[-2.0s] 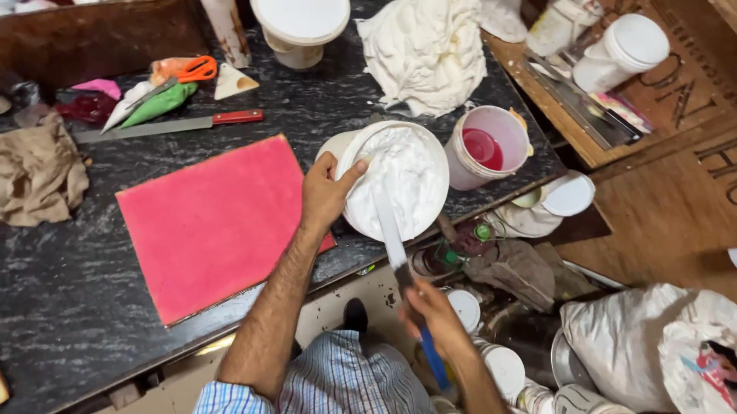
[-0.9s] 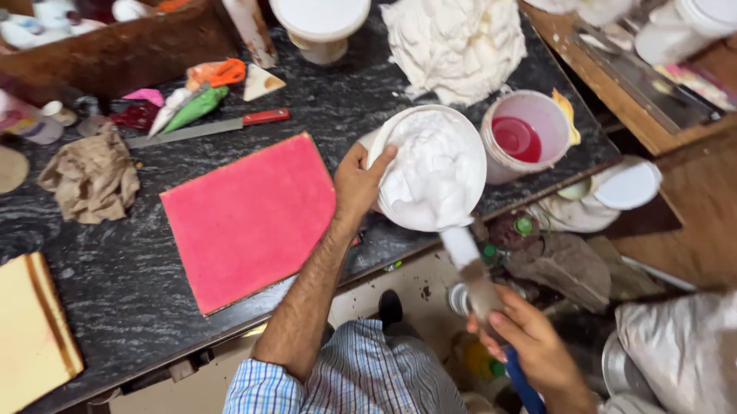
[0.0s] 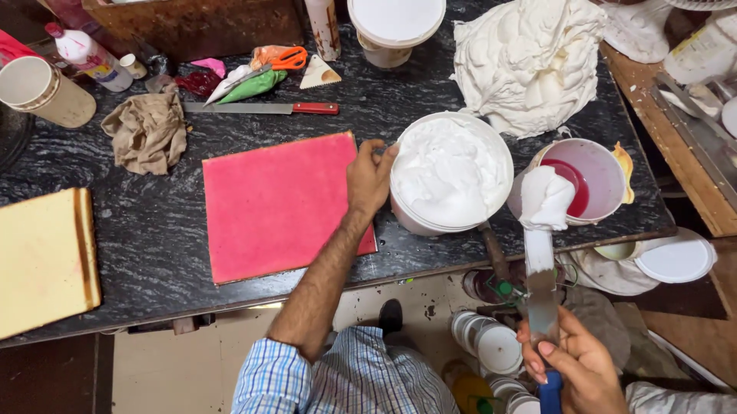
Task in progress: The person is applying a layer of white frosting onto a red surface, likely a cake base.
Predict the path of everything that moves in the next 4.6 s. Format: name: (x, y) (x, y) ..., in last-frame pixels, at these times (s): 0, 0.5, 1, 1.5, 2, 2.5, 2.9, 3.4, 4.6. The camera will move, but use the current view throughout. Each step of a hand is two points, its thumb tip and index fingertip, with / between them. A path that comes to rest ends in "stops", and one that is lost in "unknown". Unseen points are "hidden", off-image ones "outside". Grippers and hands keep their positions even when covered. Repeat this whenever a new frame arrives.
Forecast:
palette knife with blue handle: (541, 293) (517, 247) (343, 210) (342, 202) (324, 204) (313, 214) (354, 192) (489, 236) (277, 212)
left hand: (392, 148)/(378, 147) (380, 202)/(398, 185) (218, 278)/(236, 271) (167, 297)/(171, 287) (169, 298)/(176, 285) (166, 297)/(176, 283) (156, 295)/(173, 283) (157, 293)/(173, 283) (152, 284)/(154, 272)
right hand: (543, 349)/(533, 306) (524, 309)/(499, 275) (348, 248)/(353, 220) (343, 226)/(348, 207) (319, 228)/(324, 208) (312, 235)/(318, 214) (363, 242)/(364, 211) (517, 257)/(509, 231) (283, 237)/(287, 219)

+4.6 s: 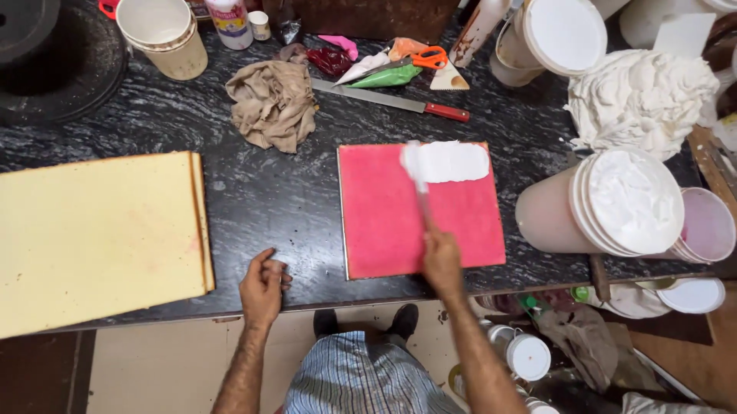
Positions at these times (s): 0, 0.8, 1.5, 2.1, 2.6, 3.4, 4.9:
palette knife with blue handle: (424, 207) (449, 205) (497, 201) (495, 218) (386, 212) (401, 215) outside
left hand: (277, 265)/(273, 252) (281, 273)/(274, 259) (277, 270)/(270, 256) (278, 270)/(270, 256) (278, 271)/(269, 257) (281, 273)/(270, 259) (266, 265)/(257, 263)
right hand: (430, 234)/(432, 215) (439, 239)/(441, 217) (494, 229)/(502, 211) (494, 234)/(495, 213) (392, 243)/(398, 223) (405, 248)/(408, 227) outside

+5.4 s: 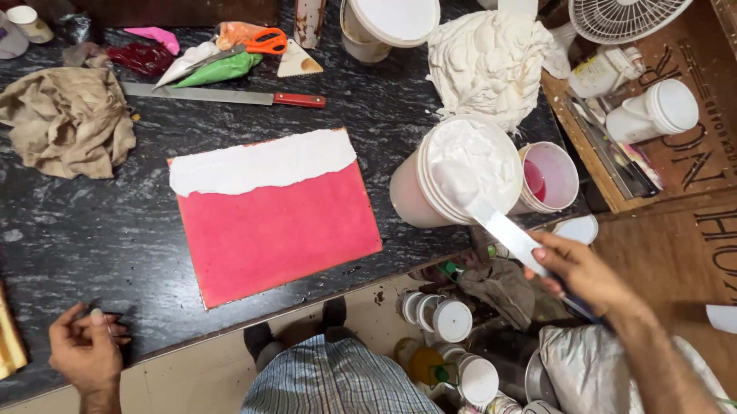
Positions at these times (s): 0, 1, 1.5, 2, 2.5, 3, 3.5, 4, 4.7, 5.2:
palette knife with blue handle: (521, 245) (341, 229) (403, 214) (544, 299) (567, 306) (481, 339) (527, 297) (374, 256) (375, 267) (361, 263)
white plastic bucket of frosting: (457, 173) (457, 173) (457, 173) (462, 178) (481, 234) (487, 236) (474, 178) (470, 183) stops
left hand: (98, 312)/(87, 312) (111, 317)/(97, 305) (119, 309)/(112, 295) (432, 150)/(413, 171) (492, 215)/(468, 196) (497, 231)/(462, 214) (441, 174)/(426, 188) (167, 312)/(175, 309) (119, 315)/(108, 316) (121, 315)/(105, 316)
right hand: (535, 252)/(518, 237) (346, 258)/(346, 239) (399, 257)/(410, 232) (541, 336)/(553, 303) (585, 322)/(560, 287) (495, 353)/(484, 330) (529, 327)/(516, 289) (383, 291)/(384, 263) (386, 301)/(385, 276) (359, 289)/(352, 257)

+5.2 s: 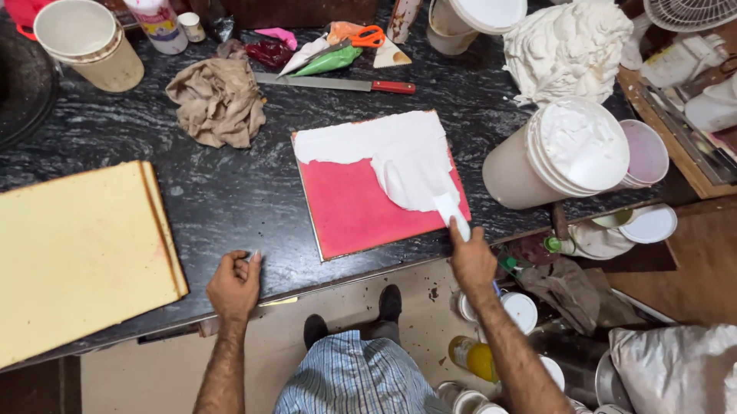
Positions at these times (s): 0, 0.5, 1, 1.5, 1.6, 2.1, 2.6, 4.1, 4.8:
palette knife with blue handle: (458, 224) (428, 215) (398, 216) (330, 250) (389, 229) (490, 186) (389, 209) (350, 253) (467, 217)
left hand: (259, 255)/(245, 256) (257, 257)/(242, 255) (256, 260)/(239, 256) (255, 260)/(238, 256) (255, 261)/(239, 256) (251, 256)/(234, 253) (253, 259)/(234, 254) (247, 260)/(229, 253) (241, 258)/(225, 254)
right hand: (456, 247)/(449, 219) (422, 245)/(412, 217) (390, 250)/(391, 225) (351, 275)/(349, 248) (397, 266)/(395, 241) (486, 217)/(486, 199) (402, 234)/(398, 216) (369, 284)/(364, 259) (469, 247)/(473, 228)

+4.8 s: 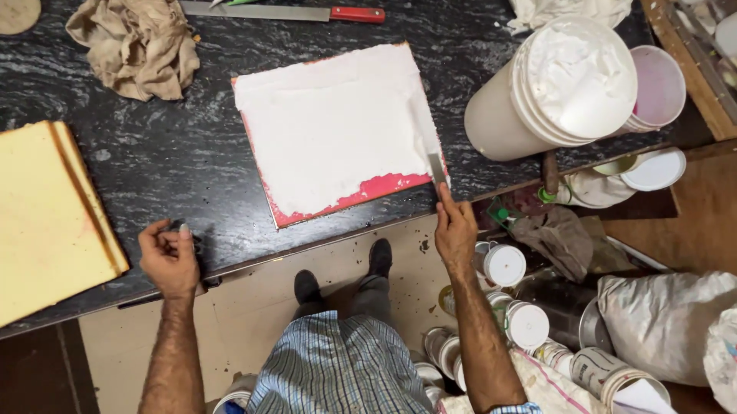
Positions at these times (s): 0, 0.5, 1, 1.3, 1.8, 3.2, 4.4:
palette knife with blue handle: (438, 173) (466, 159) (582, 158) (650, 240) (732, 130) (439, 211) (411, 144)
left hand: (186, 228)/(168, 224) (185, 232)/(168, 230) (178, 238)/(167, 238) (182, 247)/(188, 251) (181, 240)/(164, 237) (193, 230)/(171, 232) (189, 237)/(166, 237)
right hand: (440, 206)/(444, 185) (468, 207)/(473, 180) (575, 208)/(588, 173) (705, 312)/(688, 260) outside/(732, 118) (434, 238)/(433, 213) (408, 216)/(414, 177)

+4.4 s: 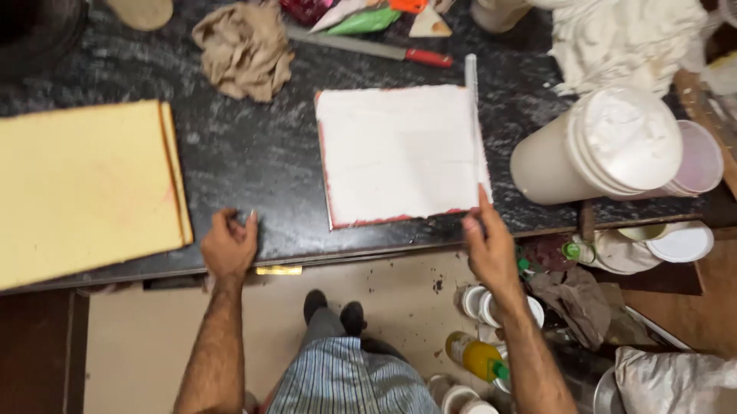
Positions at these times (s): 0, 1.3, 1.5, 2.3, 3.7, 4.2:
palette knife with blue handle: (479, 161) (472, 156) (499, 145) (416, 181) (490, 223) (437, 253)
right hand: (466, 226)/(476, 192) (477, 184)/(477, 167) (493, 182)/(498, 166) (426, 220)/(425, 201) (487, 258)/(492, 236) (449, 296)/(451, 271)

